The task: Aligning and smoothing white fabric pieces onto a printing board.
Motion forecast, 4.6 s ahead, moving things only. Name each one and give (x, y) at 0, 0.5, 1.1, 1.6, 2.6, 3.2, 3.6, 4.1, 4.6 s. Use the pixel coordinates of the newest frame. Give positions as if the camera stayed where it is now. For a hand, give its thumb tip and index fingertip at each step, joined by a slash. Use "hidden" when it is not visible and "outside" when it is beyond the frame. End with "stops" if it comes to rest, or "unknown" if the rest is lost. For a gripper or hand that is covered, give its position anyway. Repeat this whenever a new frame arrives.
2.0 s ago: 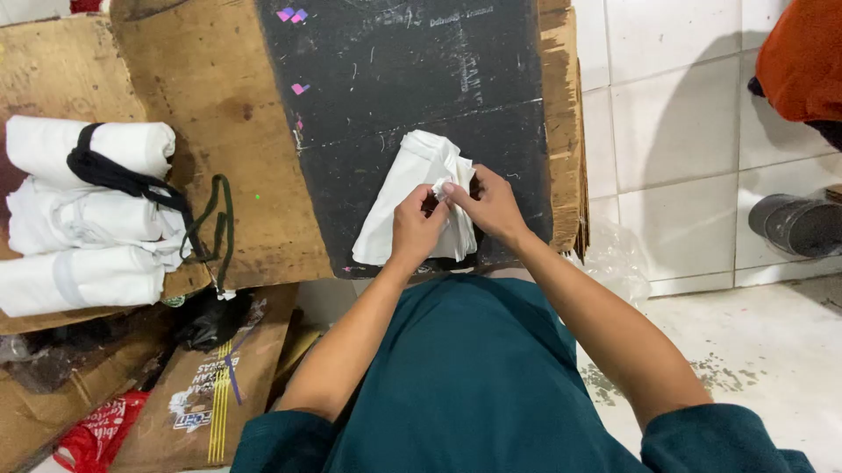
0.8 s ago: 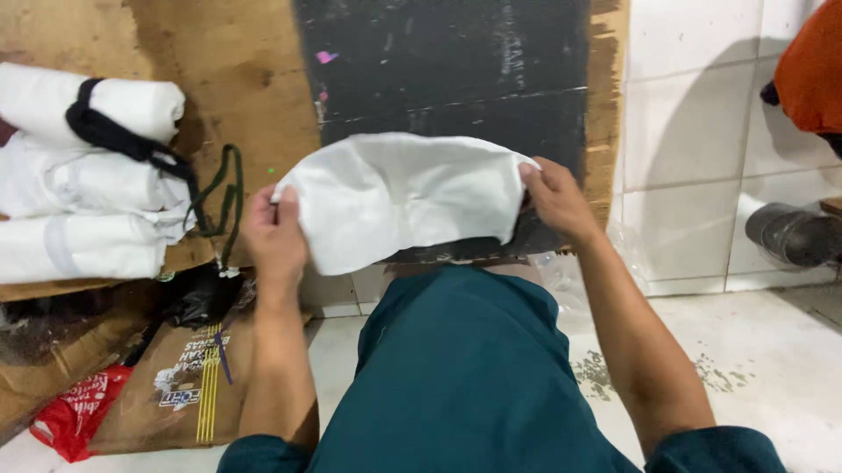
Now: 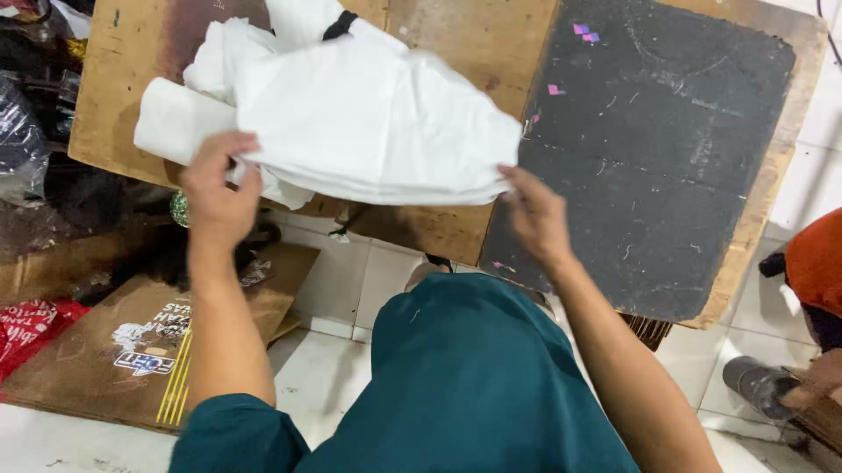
stack of white fabric pieces: (375, 125) (349, 147) stops
white fabric sleeve piece: hidden hidden hidden (315, 315) (688, 331) (685, 189) (735, 36) (660, 74) (638, 87)
left hand: (252, 165)/(258, 149) (388, 224)/(391, 224) (369, 189)/(368, 189) (406, 319)/(400, 314) (551, 332)/(547, 335) (567, 147)/(571, 137) (593, 31)/(587, 50) (552, 108)/(546, 75) (542, 56)/(537, 53)
right hand: (507, 195)/(500, 183) (527, 259)/(521, 252) (576, 286)/(568, 276) (630, 274)/(615, 265) (841, 336)/outside outside/(829, 214) outside (736, 156)/(758, 130) (754, 98)/(756, 99)

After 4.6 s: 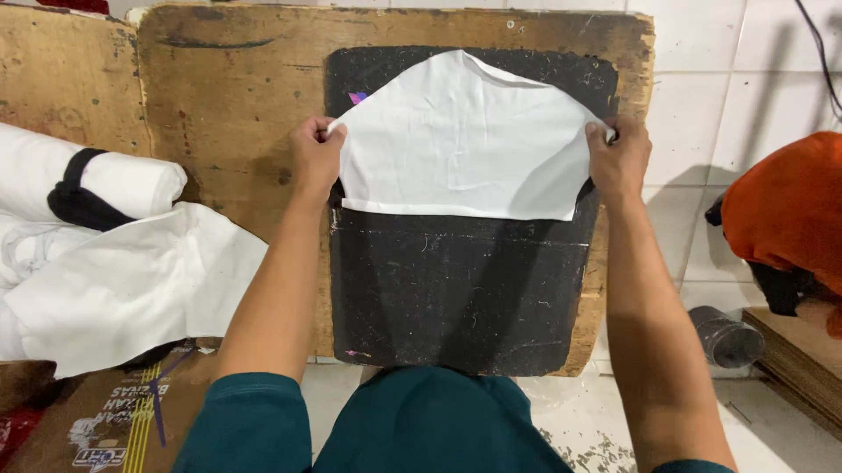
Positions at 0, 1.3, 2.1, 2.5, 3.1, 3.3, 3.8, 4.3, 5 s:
white fabric sleeve piece: (460, 139) (462, 137) (466, 140) (469, 147) (467, 155) (468, 157) (468, 158) (464, 159) (455, 156)
left hand: (344, 127)/(339, 123) (349, 204)/(341, 204) (350, 214)/(355, 207) (350, 215)/(351, 211) (350, 216)/(349, 214) (351, 217)/(349, 213) (354, 222)/(347, 223) (434, 233)/(433, 225) (409, 262)/(393, 227)
right hand: (591, 126)/(597, 125) (575, 205)/(584, 208) (575, 217)/(578, 209) (575, 227)/(578, 220) (572, 237)/(573, 231) (573, 239)/(575, 232) (570, 239)/(575, 233) (471, 234)/(463, 222) (485, 105)/(488, 79)

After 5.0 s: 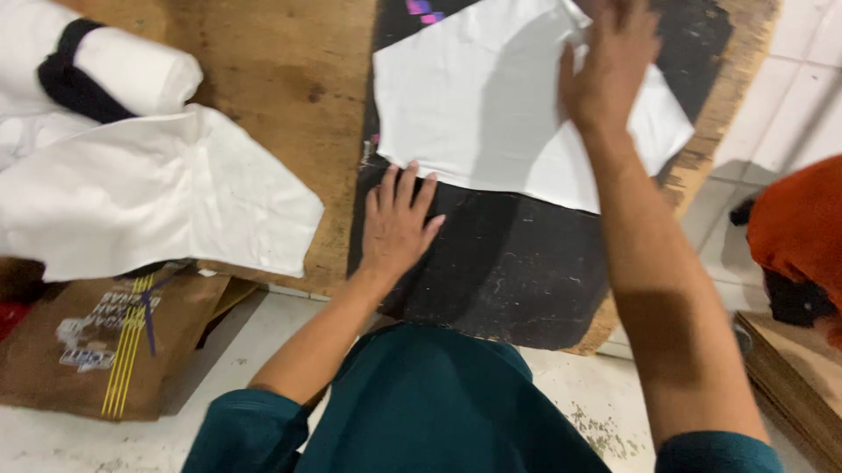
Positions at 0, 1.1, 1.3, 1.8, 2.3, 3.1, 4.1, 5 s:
left hand: (442, 216)/(432, 175) (449, 215)/(425, 163) (448, 216)/(427, 165) (464, 223)/(471, 176) (503, 234)/(515, 185) (505, 236)/(521, 188) (382, 126)/(357, 106) (384, 158)/(375, 151)
right hand: (568, 46)/(585, 11) (590, 5)/outside (556, 60)/(557, 14) (462, 212)/(473, 165) (579, 217)/(629, 186) (534, 91)/(543, 20) (433, 123)/(432, 68) (379, 157)/(355, 122)

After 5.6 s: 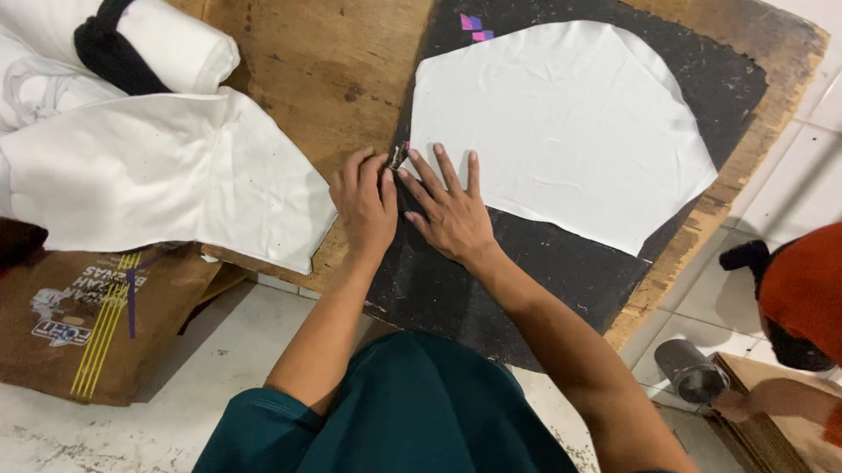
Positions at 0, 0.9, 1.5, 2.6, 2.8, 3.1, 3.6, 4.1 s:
left hand: (388, 174)/(389, 157) (560, 260)/(581, 214) stops
right hand: (405, 213)/(396, 168) (553, 271)/(599, 234) (635, 251)/(635, 256) (643, 245)/(647, 250) (644, 249)/(654, 250) (648, 256)/(649, 253) (646, 285)/(648, 251) (625, 211)/(681, 175)

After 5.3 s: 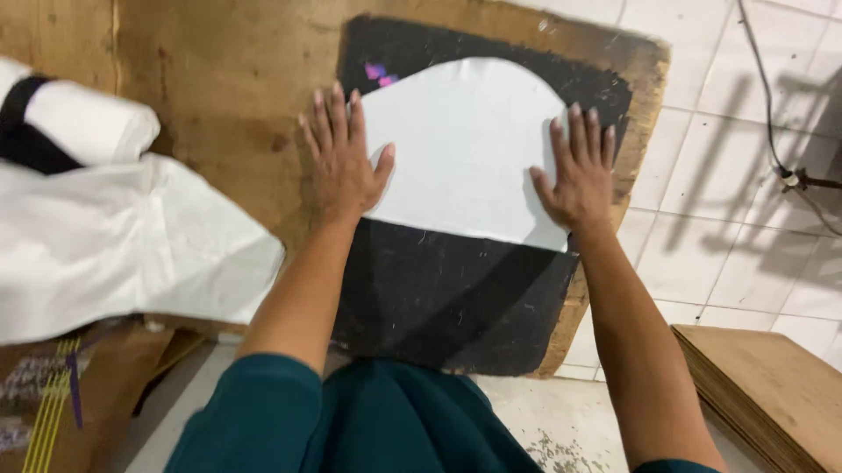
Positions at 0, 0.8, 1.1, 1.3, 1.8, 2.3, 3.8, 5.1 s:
black board with yellow print: hidden hidden hidden hidden (561, 279) (578, 261) (775, 401) outside
left hand: (393, 150)/(354, 99) (367, 314)/(354, 268) (331, 377)/(317, 333) (343, 396)/(324, 356) (507, 354)/(495, 293) (497, 344)/(482, 280) (463, 467)/(481, 409) (442, 436)/(434, 444)
right hand: (526, 167)/(550, 119) (442, 277)/(457, 231) (432, 360)/(445, 326) (506, 384)/(528, 370) (566, 322)/(559, 315) (561, 301)/(558, 288) outside unknown

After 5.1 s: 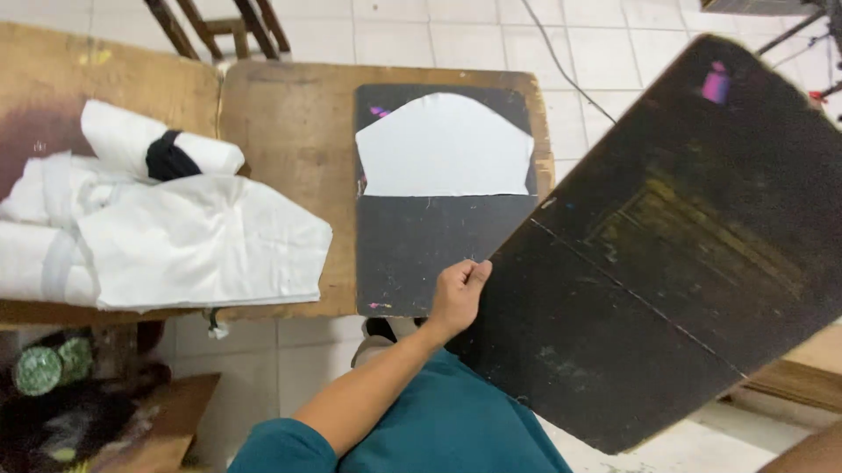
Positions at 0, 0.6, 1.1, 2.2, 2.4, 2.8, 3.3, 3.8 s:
black board with yellow print: (658, 269) (492, 196) (470, 184) (452, 183) (455, 187) (455, 186) (453, 188) (451, 196)
left hand: (486, 263)/(484, 285) (392, 239)/(397, 248) (380, 236)/(374, 236) (378, 249)/(355, 239) (378, 250)/(354, 240) (375, 245)/(355, 236) (374, 248)/(354, 240) (384, 254)/(356, 245)

